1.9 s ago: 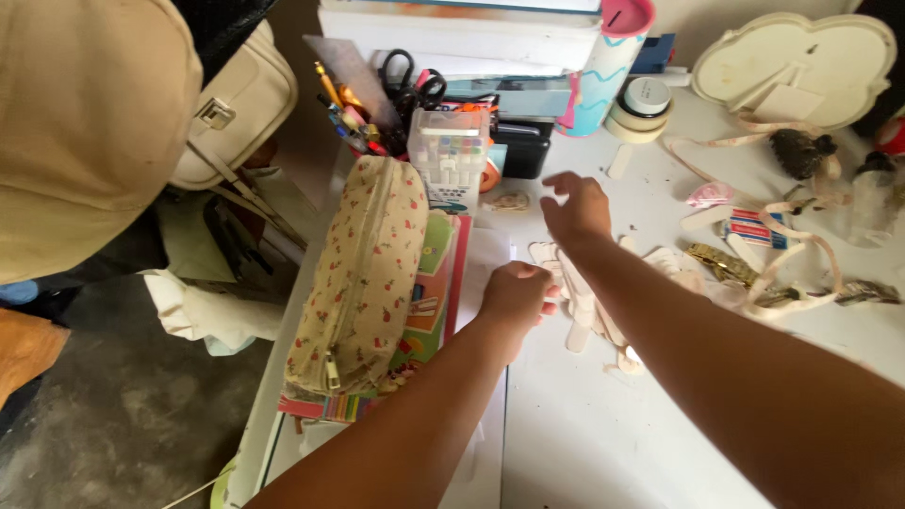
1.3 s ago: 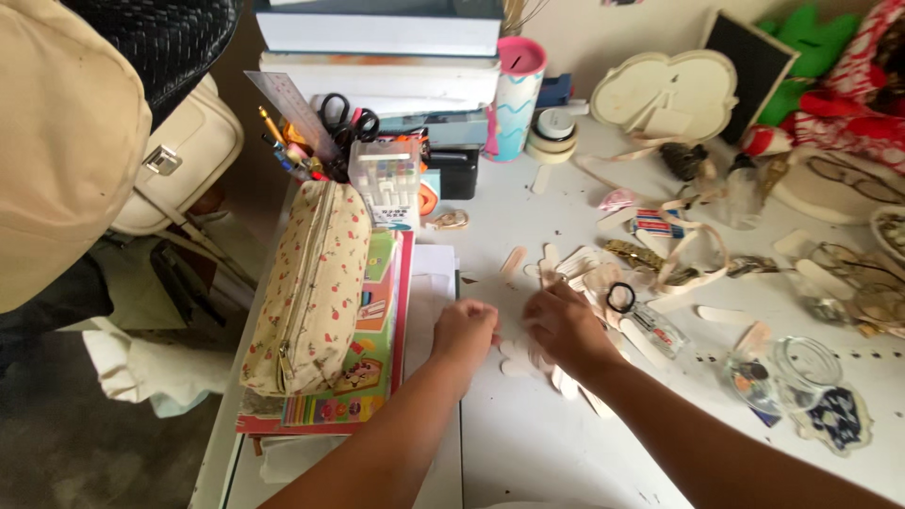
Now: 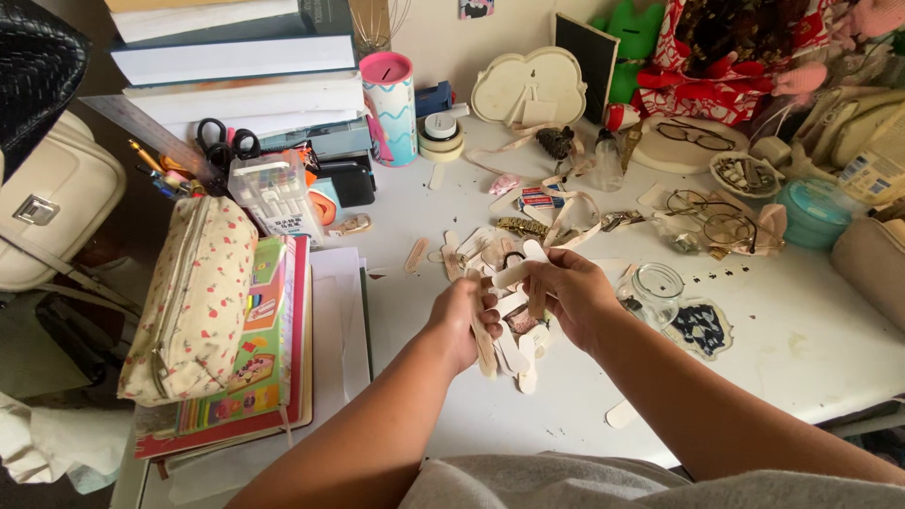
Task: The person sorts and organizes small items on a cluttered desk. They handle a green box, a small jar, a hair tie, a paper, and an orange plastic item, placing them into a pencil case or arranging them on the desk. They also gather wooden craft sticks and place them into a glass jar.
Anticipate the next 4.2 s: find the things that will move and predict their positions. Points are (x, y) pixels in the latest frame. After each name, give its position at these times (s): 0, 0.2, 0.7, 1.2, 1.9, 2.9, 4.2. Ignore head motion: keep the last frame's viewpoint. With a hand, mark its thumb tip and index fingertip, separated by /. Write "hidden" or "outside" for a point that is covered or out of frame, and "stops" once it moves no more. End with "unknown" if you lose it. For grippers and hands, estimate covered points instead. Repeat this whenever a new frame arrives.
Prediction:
thick bundle of wooden craft sticks: (484, 339) (486, 331) (499, 322) (486, 295) (515, 346) (495, 307) (506, 310)
wooden craft stick: (621, 414) (621, 414) (621, 414) (612, 411) (602, 407) (501, 325) hidden
left hand: (473, 285)/(485, 286) (471, 283)/(493, 282) (465, 252)/(507, 274) (476, 250)/(498, 262) (497, 275)/(507, 296) (487, 271)/(499, 280) (489, 248)/(502, 263)
right hand: (534, 260)/(530, 255) (521, 266)/(521, 259) (502, 268)/(492, 273) (491, 287)/(483, 277) (621, 399)/(633, 394) (487, 330)/(490, 313) (515, 297)/(513, 290)

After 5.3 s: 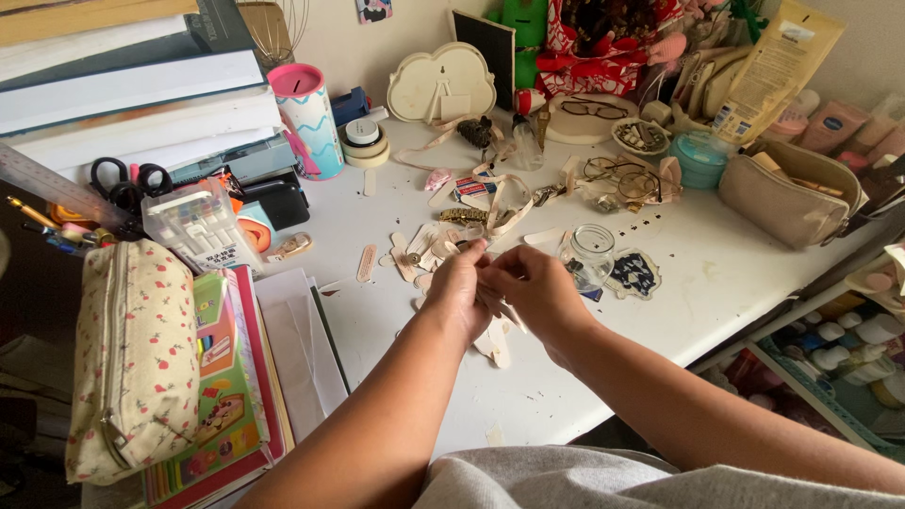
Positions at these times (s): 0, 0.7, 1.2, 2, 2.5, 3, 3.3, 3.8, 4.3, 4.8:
thick bundle of wooden craft sticks: (488, 290) (418, 279) (444, 297) (431, 316) (467, 310) (412, 331) (439, 318) (446, 300) (425, 300) (446, 333)
wooden craft stick: hidden (483, 267) (640, 322) (615, 323) (476, 307) hidden hidden hidden hidden hidden
left hand: (476, 237)/(482, 248) (359, 239)/(383, 247) (424, 259)/(420, 255) (404, 277)/(420, 282) (469, 267)/(468, 270) (402, 282)/(396, 284) (430, 269)/(439, 283) (421, 265)/(444, 272) (398, 259)/(415, 252) (450, 289)/(456, 294)
right hand: (487, 271)/(490, 272) (509, 264)/(507, 270) (536, 306)/(535, 305) (619, 331)/(635, 326) (480, 286)/(473, 287) (485, 356)/(492, 337) (481, 291)/(481, 293) (458, 292)/(457, 274) (461, 279)/(455, 259) (436, 379)/(416, 271)

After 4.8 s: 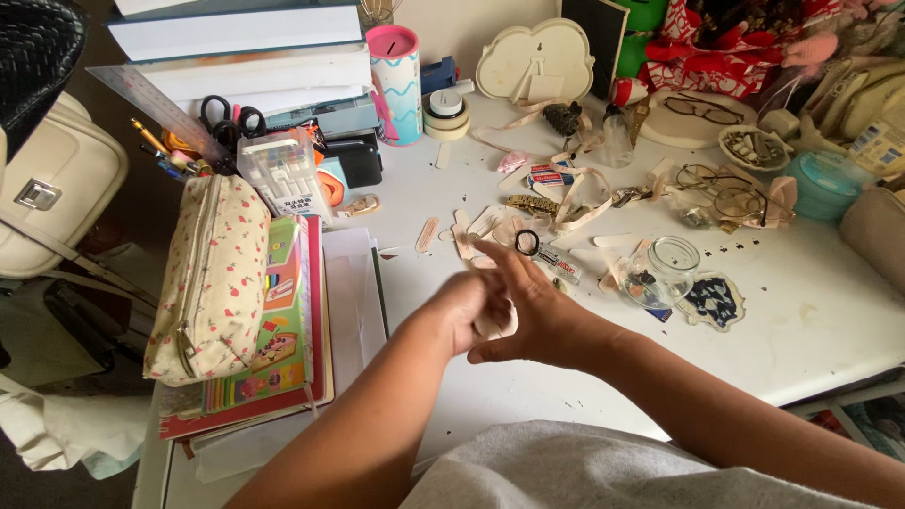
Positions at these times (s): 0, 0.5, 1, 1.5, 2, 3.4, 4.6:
thick bundle of wooden craft sticks: (493, 317) (485, 313) (454, 297) (491, 291) (426, 314) (473, 312) (469, 313)
few wooden craft sticks: hidden hidden (513, 323) (513, 323) (476, 290) (522, 256) (514, 254)
left hand: (505, 273)/(510, 280) (490, 295)/(482, 268) (451, 265)/(450, 265) (491, 241)/(494, 250) (420, 265)/(421, 258) (494, 283)/(502, 278) (464, 250)/(493, 266)
right hand: (479, 360)/(478, 249) (487, 361)/(484, 278) (578, 295)/(581, 291) (511, 273)/(508, 260) (464, 322)/(504, 283) (527, 241)/(526, 240) (518, 241)/(510, 248)

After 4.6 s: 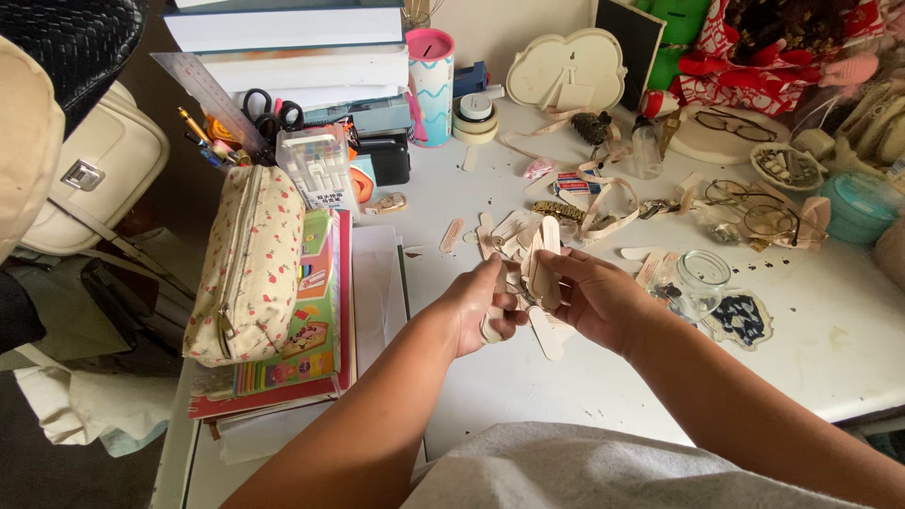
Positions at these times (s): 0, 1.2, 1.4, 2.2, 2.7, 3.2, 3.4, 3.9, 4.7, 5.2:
small glass jar: (692, 283) (692, 283) (692, 283) (692, 283) (692, 283) (692, 283) (692, 283) (687, 281) (707, 326) (695, 347)
thick bundle of wooden craft sticks: (492, 318) (491, 298) (487, 294) (541, 311) (654, 278) (732, 237) (735, 242) (705, 269) (713, 316) (705, 342)
few wooden craft sticks: (543, 262) (537, 266) (525, 286) hidden hidden hidden hidden hidden hidden hidden
left hand: (491, 255)/(518, 273) (477, 252)/(472, 242) (478, 251)/(478, 251) (560, 291)/(519, 249) (647, 289)/(642, 287) (728, 239)/(705, 239) (683, 231)/(664, 231) (687, 295)/(655, 244) (736, 349)/(710, 301) (668, 294)/(637, 282)
right hand: (547, 249)/(539, 256) (547, 261)/(544, 265) (534, 275)/(535, 270) (540, 336)/(536, 274) (695, 276)/(683, 238) (771, 230)/(747, 218) (765, 231)/(758, 220) (708, 265)/(711, 252) (715, 277)/(706, 272) (677, 280)/(673, 262)

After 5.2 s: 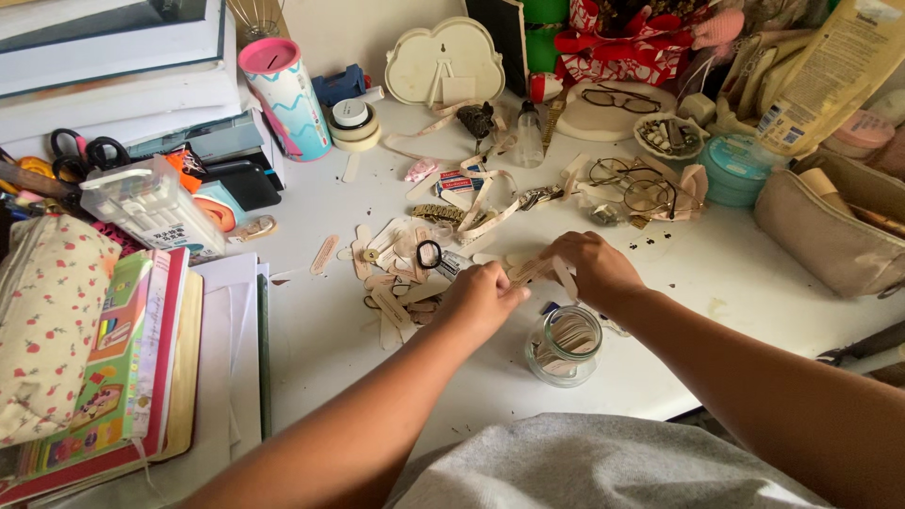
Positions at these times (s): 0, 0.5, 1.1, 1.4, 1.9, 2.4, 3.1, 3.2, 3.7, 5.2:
small bunch of wooden craft sticks: (534, 269) (538, 276) (535, 281) (534, 270) (539, 240) (530, 244) (440, 234) (437, 246) (469, 260) (471, 253)
left hand: (532, 294)/(507, 283) (502, 294)/(503, 277) (514, 304)/(502, 289) (515, 288)/(506, 283) (520, 240)/(527, 249) (506, 243)/(514, 251) (437, 241)/(451, 242) (434, 254)/(448, 254) (461, 246)/(493, 247) (478, 249)/(490, 232)
right hand: (551, 275)/(545, 256) (557, 275)/(559, 270) (558, 302)/(571, 286) (556, 299)/(565, 287) (536, 251)/(537, 255) (549, 232)/(531, 222) (536, 270)/(528, 251) (536, 274)/(530, 259) (493, 263)/(490, 256) (510, 231)/(509, 232)

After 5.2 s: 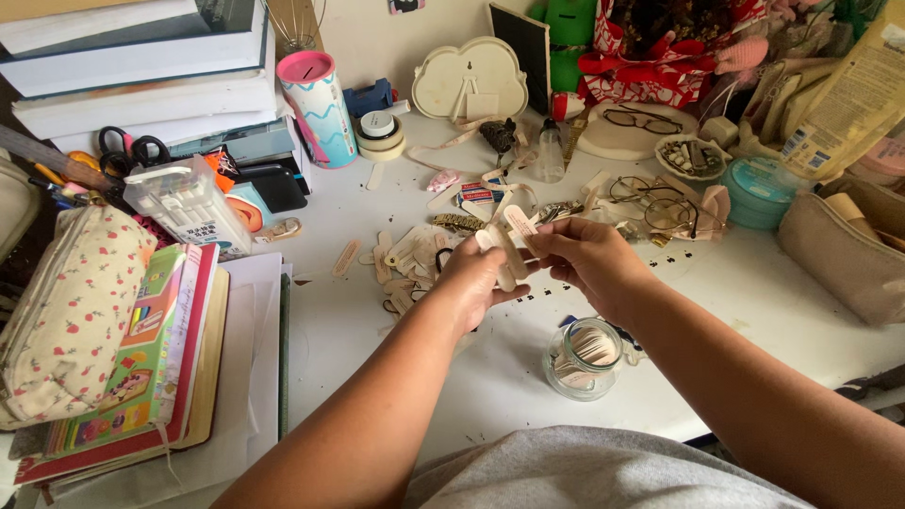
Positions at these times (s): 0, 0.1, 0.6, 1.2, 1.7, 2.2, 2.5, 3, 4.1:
small bunch of wooden craft sticks: (499, 257) (506, 242) (458, 286) (474, 295) (525, 237) (546, 229) (554, 237) (559, 203) hidden
left hand: (506, 253)/(518, 238) (514, 246)/(525, 234) (467, 258)/(466, 265) (474, 253)/(480, 262) (521, 226)/(524, 218) (546, 201)/(550, 210) (555, 204)/(561, 212) (564, 208)/(569, 214) (559, 234)/(574, 217)
right hand: (540, 238)/(537, 238) (534, 242)/(532, 243) (526, 263)/(535, 258) (517, 277)/(530, 267) (551, 220)/(548, 223) (573, 203)/(578, 187) (574, 214)/(581, 199) (608, 209)/(608, 191) (597, 204)/(599, 216)

